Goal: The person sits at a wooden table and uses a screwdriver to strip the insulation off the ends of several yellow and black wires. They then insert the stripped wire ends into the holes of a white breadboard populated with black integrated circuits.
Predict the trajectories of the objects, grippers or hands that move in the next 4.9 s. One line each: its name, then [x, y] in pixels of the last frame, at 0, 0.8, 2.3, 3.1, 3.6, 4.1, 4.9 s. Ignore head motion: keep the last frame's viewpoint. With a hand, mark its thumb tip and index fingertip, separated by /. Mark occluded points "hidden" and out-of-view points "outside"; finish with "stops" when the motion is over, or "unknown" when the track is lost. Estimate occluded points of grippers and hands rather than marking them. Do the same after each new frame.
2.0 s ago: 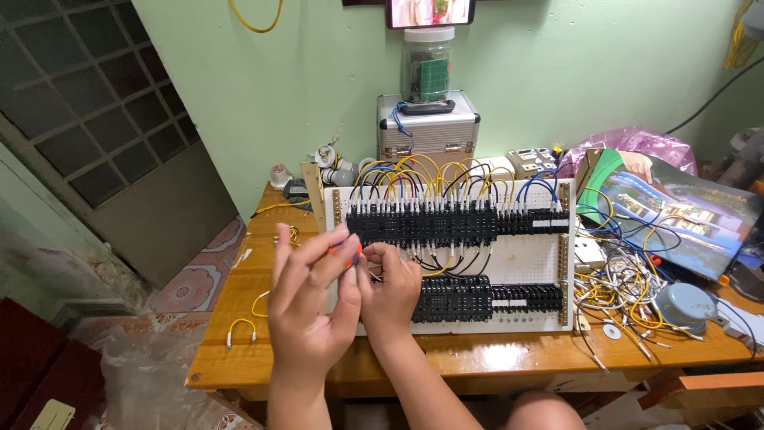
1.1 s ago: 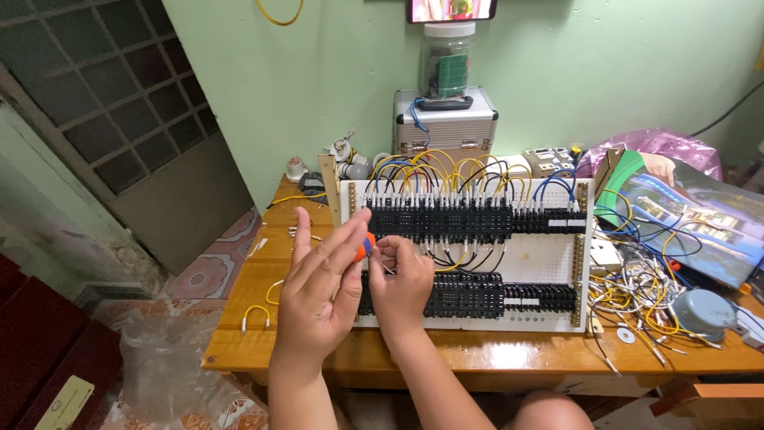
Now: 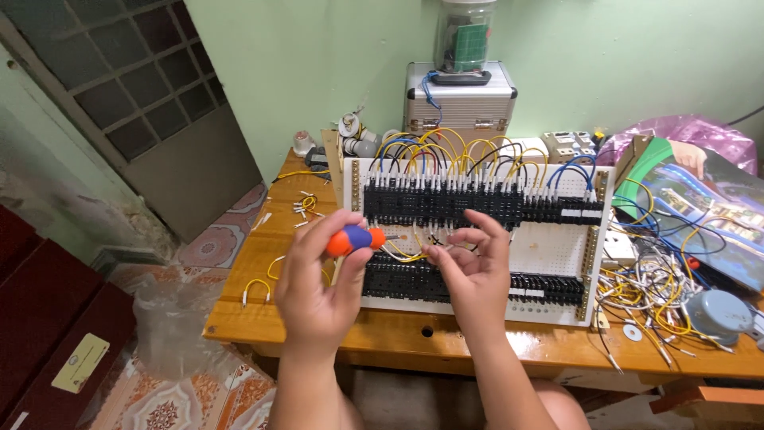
orange and blue screwdriver: [357, 239] [398, 238] [414, 251] [418, 255] [397, 268] [397, 265] hidden
left hand: [364, 253]/[343, 217] [408, 252]/[395, 223] [418, 269]/[424, 226] [427, 264]/[430, 226] [426, 267]/[404, 254] [414, 255]/[409, 240] [413, 252]/[416, 264]
right hand: [435, 250]/[463, 215] [432, 242]/[447, 228] [429, 246]/[429, 232] [431, 241]/[427, 232] [432, 245]/[449, 231] [431, 246]/[453, 238] [477, 229]/[485, 228]

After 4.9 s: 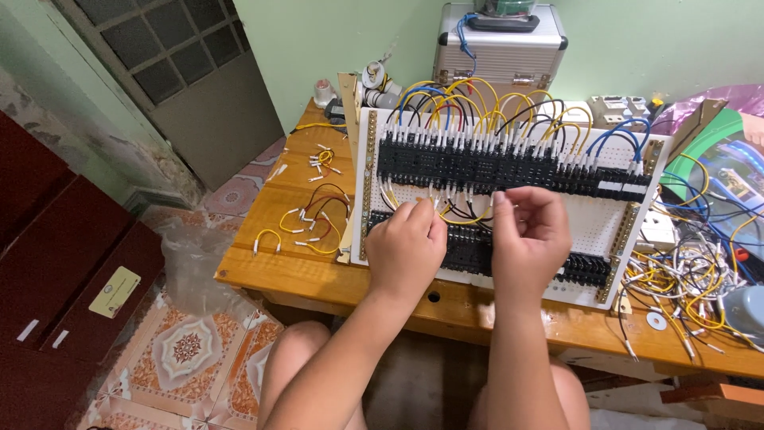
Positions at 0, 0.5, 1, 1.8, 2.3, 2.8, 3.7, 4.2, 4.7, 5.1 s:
orange and blue screwdriver: hidden hidden [420, 211] [381, 208] [406, 205] [424, 208] [421, 208] [433, 209] [422, 209] [427, 205]
left hand: [426, 215]/[427, 228] [433, 206]/[434, 215] [435, 205]/[429, 207] [391, 200]/[377, 170] [424, 207]/[403, 187] [444, 230]/[448, 206] [431, 226]/[448, 210] [432, 228]/[437, 196] [439, 222]/[441, 203] [437, 223]/[440, 200]
right hand: [499, 196]/[507, 195] [521, 194]/[528, 193] [502, 203]/[504, 199] [425, 222]/[433, 223] [433, 212]/[432, 221] [440, 220]/[438, 223] stops

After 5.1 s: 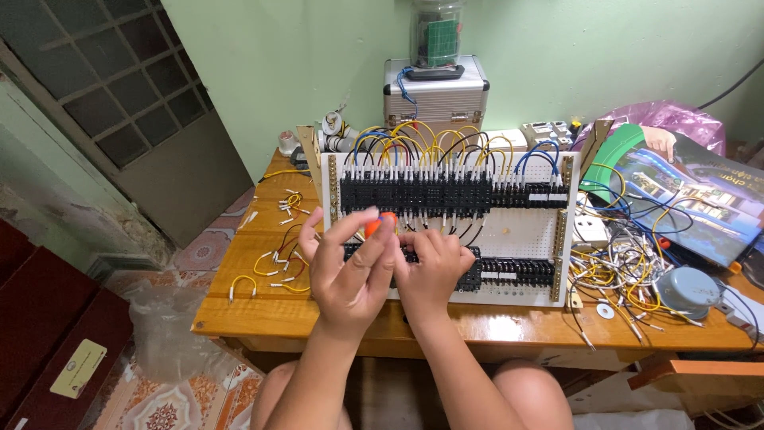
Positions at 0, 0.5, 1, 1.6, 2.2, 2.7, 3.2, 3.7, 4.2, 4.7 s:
orange and blue screwdriver: [381, 226] [382, 229] [388, 227] [385, 227] [396, 232] [390, 223] [387, 228] [391, 237] [344, 267] [320, 241]
left hand: [392, 240]/[389, 220] [381, 241]/[389, 223] [384, 243]/[388, 217] [393, 239]/[393, 223] [398, 242]/[398, 214] [412, 246]/[408, 220] [398, 238]/[393, 224] [395, 255]/[387, 241] [337, 275]/[343, 260] [334, 253]/[351, 238]
right hand: [402, 238]/[399, 245] [397, 237]/[399, 246] [398, 238]/[400, 246] [400, 238]/[401, 244] [401, 239]/[401, 243] [407, 238]/[404, 246] [405, 239]/[411, 239] [600, 240]/[611, 241] [603, 241]/[605, 242] [637, 229]/[646, 233]

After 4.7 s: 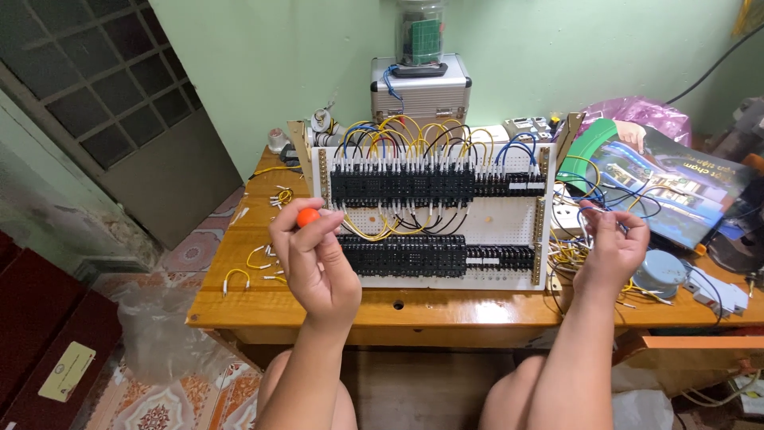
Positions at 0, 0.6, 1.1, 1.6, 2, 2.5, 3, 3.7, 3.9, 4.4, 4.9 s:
orange and blue screwdriver: [313, 222] [350, 243] [372, 244] [386, 251] [374, 254] [395, 242] [401, 245] [415, 247] [400, 232] [300, 220] [296, 214]
short yellow wire with white ends: hidden hidden hidden hidden [570, 245] [600, 191] [448, 243] [442, 234] [446, 234] [388, 230] [358, 238]
left hand: [326, 233]/[342, 219] [358, 232]/[368, 214] [384, 228]/[391, 213] [400, 233]/[408, 223] [390, 234]/[401, 223] [414, 234]/[421, 218] [433, 235]/[441, 227] [441, 241]/[441, 236] [411, 246]/[404, 184] [320, 213]/[293, 219] [316, 213]/[300, 220]
right hand: [608, 213]/[616, 217] [567, 208]/[568, 205] [595, 251]/[598, 217] [559, 243]/[563, 239] [551, 236]/[552, 241] [606, 212]/[607, 211] [473, 257]/[469, 256] [448, 260]/[447, 222] [454, 247]/[444, 229] [390, 234]/[388, 233] [357, 224]/[352, 230]

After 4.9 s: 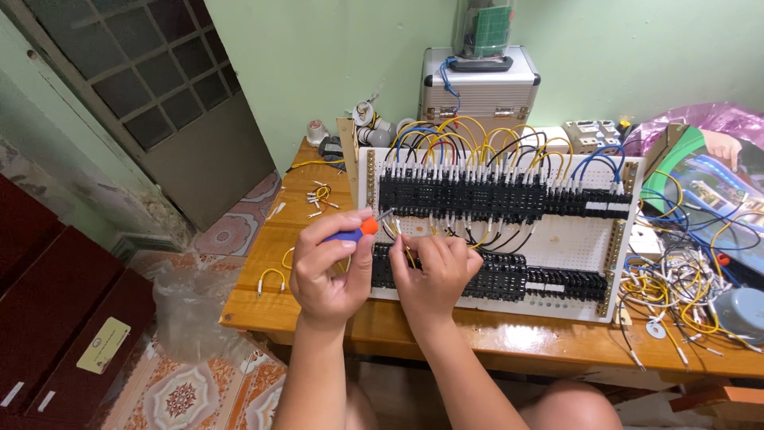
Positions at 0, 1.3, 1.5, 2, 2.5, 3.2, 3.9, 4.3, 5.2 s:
orange and blue screwdriver: [351, 233] [381, 233] [378, 231] [376, 230] [373, 241] [387, 232] [385, 232] [386, 229] [382, 224]
left hand: [373, 233]/[356, 242] [391, 248]/[414, 238] [391, 241]/[408, 223] [382, 235]/[382, 193] [398, 236]/[373, 228] [400, 232]/[387, 206] [401, 218]/[393, 210] [401, 218]/[388, 191] [391, 230]/[376, 187]

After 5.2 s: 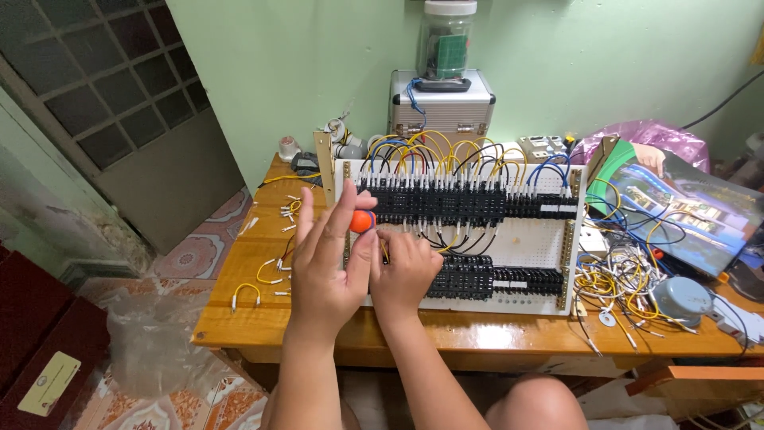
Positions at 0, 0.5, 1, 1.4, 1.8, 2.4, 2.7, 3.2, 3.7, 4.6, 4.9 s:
orange and blue screwdriver: [363, 221] [359, 226] [351, 223] [359, 224] [351, 217] [358, 220] [365, 224] [366, 230] [370, 220] [378, 226] [381, 209]
left hand: [370, 227]/[357, 186] [362, 227]/[360, 193] [365, 229]/[345, 192] [369, 233]/[352, 190] [371, 232]/[375, 203] [363, 236]/[360, 199] [372, 221]/[365, 204] [377, 209]/[374, 201] [380, 217]/[370, 207] [394, 221]/[388, 215] [396, 220]/[374, 213]
right hand: [379, 236]/[379, 238] [378, 237]/[378, 237] [378, 236]/[378, 237] [381, 237]/[380, 236] [381, 233]/[381, 241] [378, 236]/[379, 235] [376, 245]/[376, 234] [388, 255]/[381, 233] [389, 261]/[385, 235] stops

